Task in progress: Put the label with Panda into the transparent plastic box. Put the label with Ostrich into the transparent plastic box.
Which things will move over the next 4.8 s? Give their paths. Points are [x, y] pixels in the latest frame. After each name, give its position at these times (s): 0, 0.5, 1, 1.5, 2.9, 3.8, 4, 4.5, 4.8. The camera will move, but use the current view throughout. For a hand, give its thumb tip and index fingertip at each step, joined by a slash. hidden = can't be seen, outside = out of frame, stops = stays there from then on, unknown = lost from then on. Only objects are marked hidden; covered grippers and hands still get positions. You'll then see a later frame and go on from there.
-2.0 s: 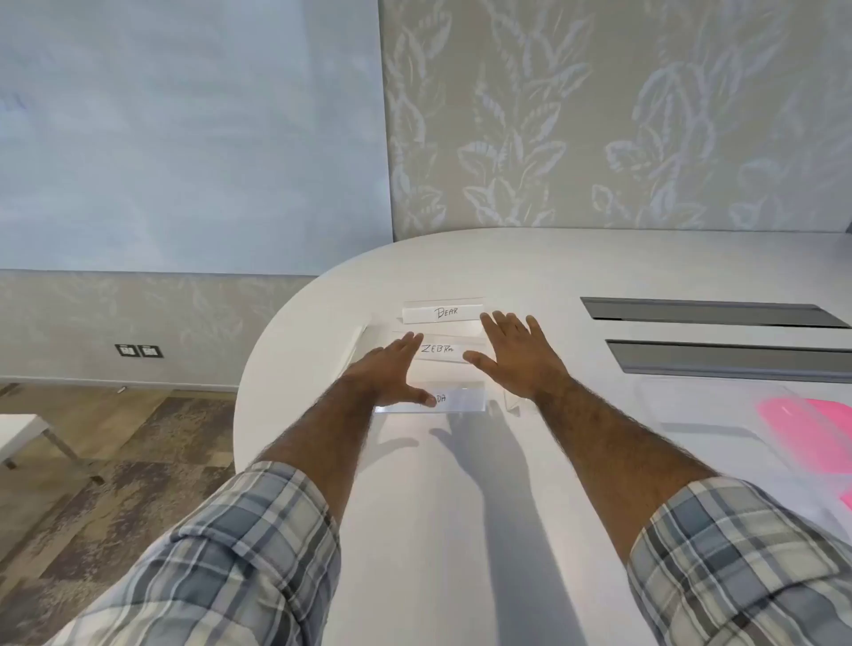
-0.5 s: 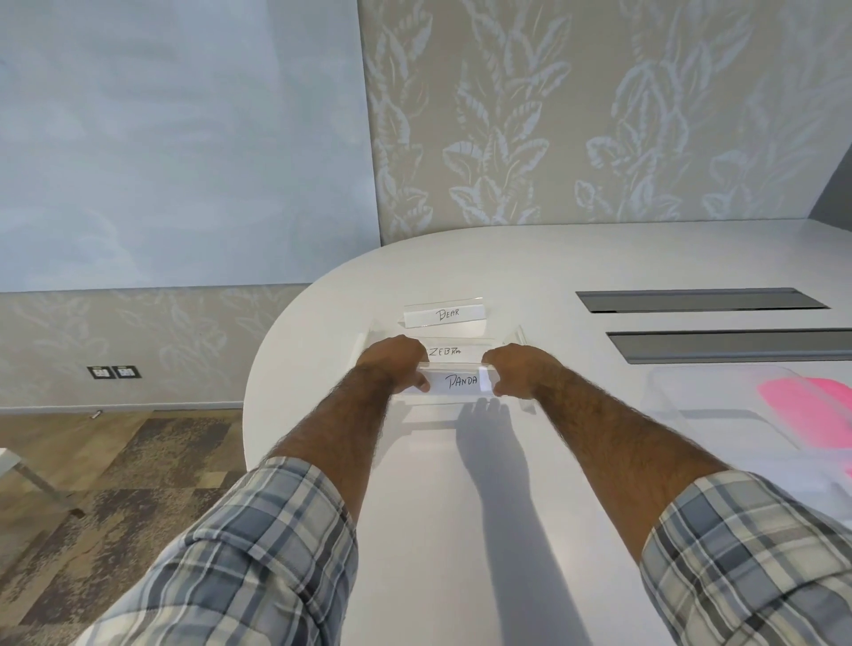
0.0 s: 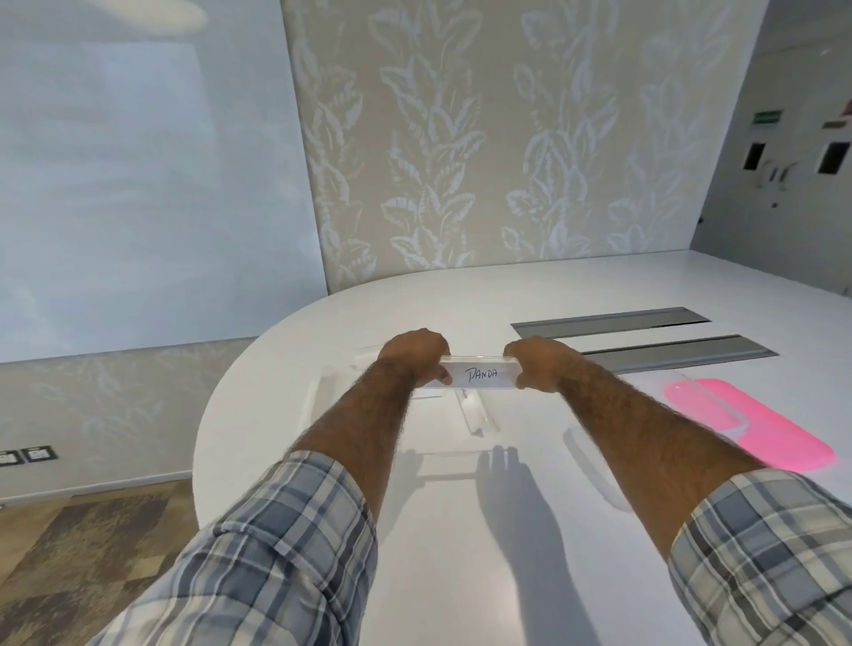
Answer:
Panda label in clear holder: [479, 374] [620, 370] [674, 386] [665, 401] [648, 421] hidden hidden [622, 417] hidden
left hand: [447, 382]/[444, 356] [586, 382]/[575, 357] [631, 394]/[615, 368] [622, 408]/[605, 389] [600, 414]/[598, 409] [495, 371]/[471, 341] [426, 380]/[397, 350] [312, 398]/[302, 382] [274, 406]/[293, 376]
right hand: [523, 384]/[513, 365] [665, 377]/[642, 352] [706, 389]/[682, 365] [692, 392]/[672, 380] [665, 404]/[654, 400] [540, 367]/[527, 341] [485, 366]/[475, 340] [361, 383]/[366, 363] [317, 402]/[344, 400]

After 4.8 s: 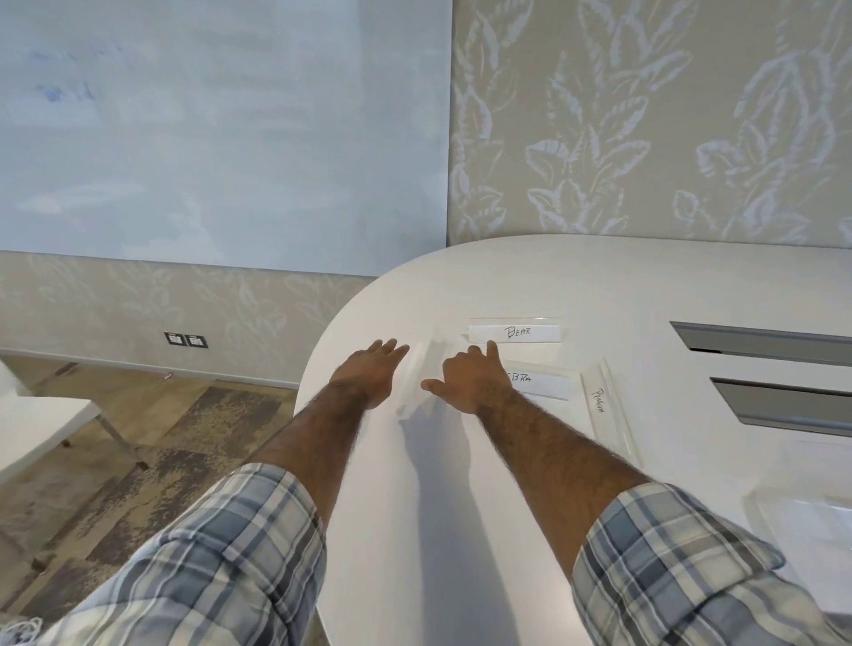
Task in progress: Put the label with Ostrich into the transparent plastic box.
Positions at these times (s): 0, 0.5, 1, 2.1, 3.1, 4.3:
Ostrich label in clear holder: [419, 376] [419, 376] [421, 378] [406, 374] [671, 391] outside
left hand: [380, 370]/[404, 341] [395, 363]/[427, 331] [400, 374]/[429, 342] [391, 371]/[401, 355] [661, 401]/[649, 374] outside
right hand: [426, 380]/[456, 382] [406, 376]/[432, 373] [413, 390]/[435, 346] [445, 378]/[437, 368] [749, 407]/[708, 386] outside

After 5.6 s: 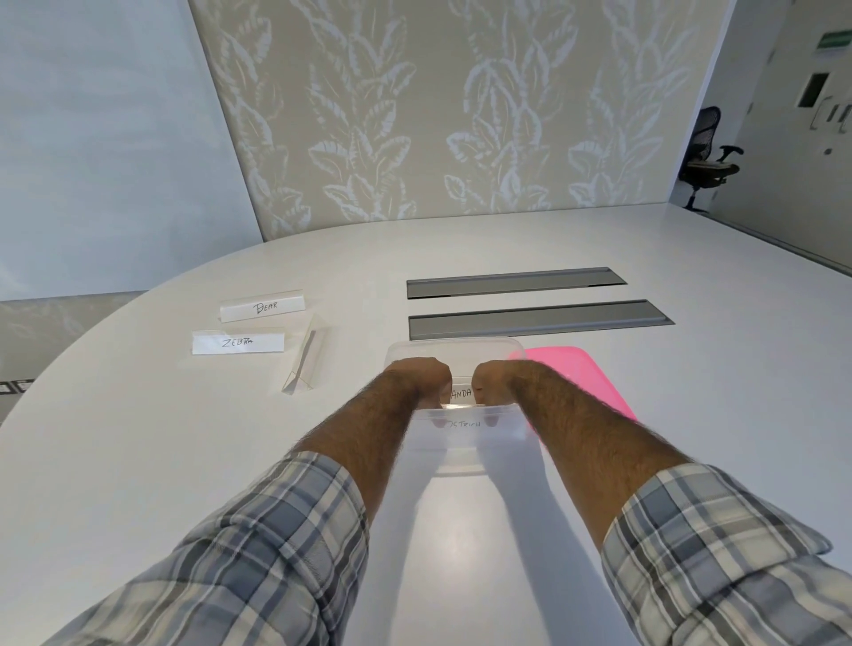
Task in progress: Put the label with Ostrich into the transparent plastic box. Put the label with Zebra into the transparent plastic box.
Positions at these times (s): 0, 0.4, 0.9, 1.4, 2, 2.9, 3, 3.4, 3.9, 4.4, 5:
Zebra label in clear holder: [238, 342] [238, 342] [238, 342] [238, 342] [238, 342] [226, 338] [225, 339] [223, 346] [219, 350] [222, 327] [317, 307]
left hand: [440, 425]/[439, 405] [450, 398]/[441, 395] [371, 312]/[366, 290] [221, 313]/[218, 289] [161, 337]/[168, 309] [194, 347]/[207, 322] [197, 348]/[209, 326] [194, 352]/[209, 332] [187, 352]/[204, 337] [193, 332]/[211, 317] [284, 317]/[297, 294]
right hand: [492, 424]/[491, 407] [480, 408]/[487, 399] [400, 316]/[421, 284] [285, 303]/[309, 266] [224, 329]/[244, 291] [263, 337]/[264, 325] [263, 336]/[264, 324] [255, 353]/[261, 335] [256, 355]/[260, 337] [263, 334]/[266, 311] [370, 315]/[365, 287]

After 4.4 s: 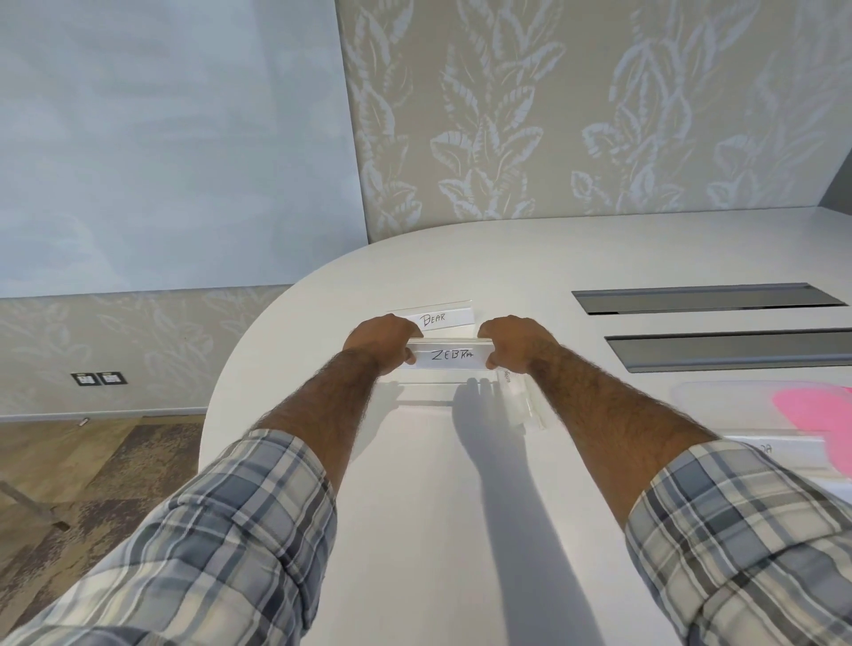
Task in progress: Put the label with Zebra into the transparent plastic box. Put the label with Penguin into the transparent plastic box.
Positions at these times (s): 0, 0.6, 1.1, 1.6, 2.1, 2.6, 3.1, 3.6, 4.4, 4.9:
Zebra label in clear holder: [451, 354] [632, 343] [793, 366] [792, 407] [772, 424] [770, 441] [767, 450] stops
Penguin label in clear holder: [520, 400] [520, 400] [520, 400] [520, 400] [520, 400] [520, 400] [520, 400] [520, 400] [520, 400] [508, 377]
left hand: [407, 357]/[421, 338] [577, 353]/[581, 323] [735, 375]/[733, 343] [736, 412]/[729, 378] [715, 421]/[710, 392] [704, 425]/[701, 413] [703, 430]/[697, 420] [736, 372]/[706, 358] [499, 361]/[488, 324] [441, 371]/[447, 334]
right hand: [491, 362]/[483, 333] [690, 355]/[665, 317] outside/[822, 337] outside/[821, 376] [829, 436]/[798, 396] [828, 449]/[796, 414] [822, 451]/[790, 424] [770, 385]/[769, 367] [561, 366]/[582, 354] [509, 397]/[526, 389]

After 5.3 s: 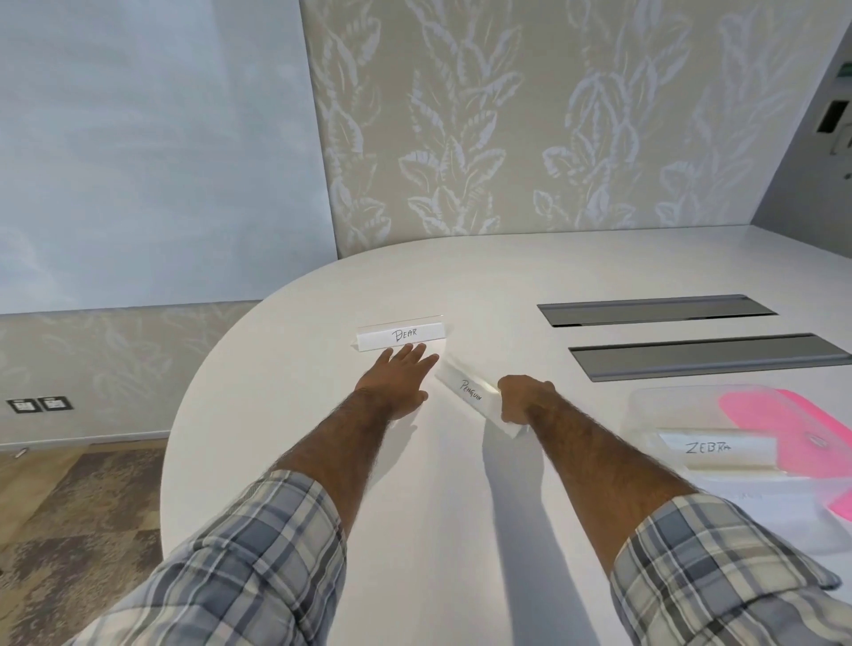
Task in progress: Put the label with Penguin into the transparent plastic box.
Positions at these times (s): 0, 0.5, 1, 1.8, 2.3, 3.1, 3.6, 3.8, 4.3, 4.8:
Penguin label in clear holder: [475, 393] [484, 400] [486, 401] [555, 372] [717, 393] [756, 460] [754, 471] [753, 473] [756, 495] [752, 496]
left hand: [424, 388]/[434, 349] [462, 397]/[474, 353] [460, 403]/[467, 385] [533, 384]/[534, 357] [699, 409]/[687, 375] [730, 463]/[716, 433] [727, 471]/[712, 446] [718, 469]/[708, 448] [707, 474]/[700, 456] [710, 491]/[690, 463]
right hand: [513, 405]/[505, 395] [524, 419]/[516, 392] [529, 412]/[516, 389] [619, 383]/[595, 358] [796, 405]/[755, 373] [828, 465]/[783, 431] [821, 469]/[778, 440] [815, 467]/[775, 441] [818, 491]/[799, 462] [806, 493]/[774, 458]

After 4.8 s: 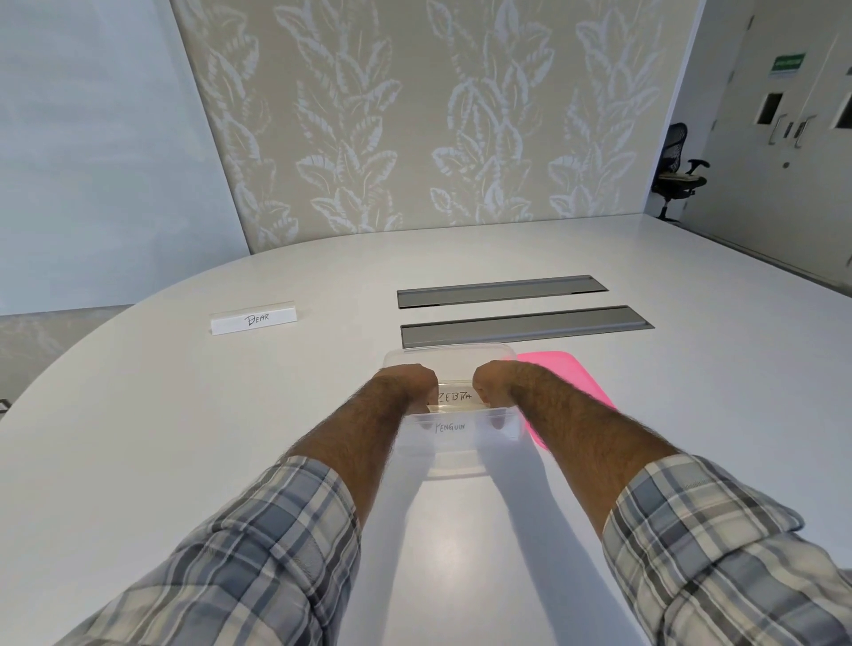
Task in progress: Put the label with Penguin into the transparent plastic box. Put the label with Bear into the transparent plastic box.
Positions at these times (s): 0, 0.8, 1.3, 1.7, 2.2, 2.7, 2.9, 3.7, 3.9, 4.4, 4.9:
Bear label in clear holder: [253, 318] [253, 318] [253, 318] [253, 318] [253, 318] [255, 320] [256, 326] [251, 324] [267, 311] [356, 308] [440, 327]
left hand: [426, 426]/[426, 407] [371, 338]/[370, 329] [222, 334]/[206, 296] [200, 335]/[192, 299] [224, 328]/[224, 296] [230, 326]/[234, 312] [233, 329]/[235, 317] [215, 330]/[224, 313] [227, 318]/[238, 300] [320, 324]/[324, 300] [400, 338]/[402, 311]
right hand: [499, 424]/[493, 400] [409, 340]/[427, 335] [294, 319]/[310, 295] [266, 321]/[283, 299] [269, 316]/[279, 291] [280, 315]/[278, 303] [285, 317]/[283, 310] [284, 319]/[281, 307] [302, 308]/[298, 292] [404, 303]/[394, 289] [483, 327]/[474, 307]

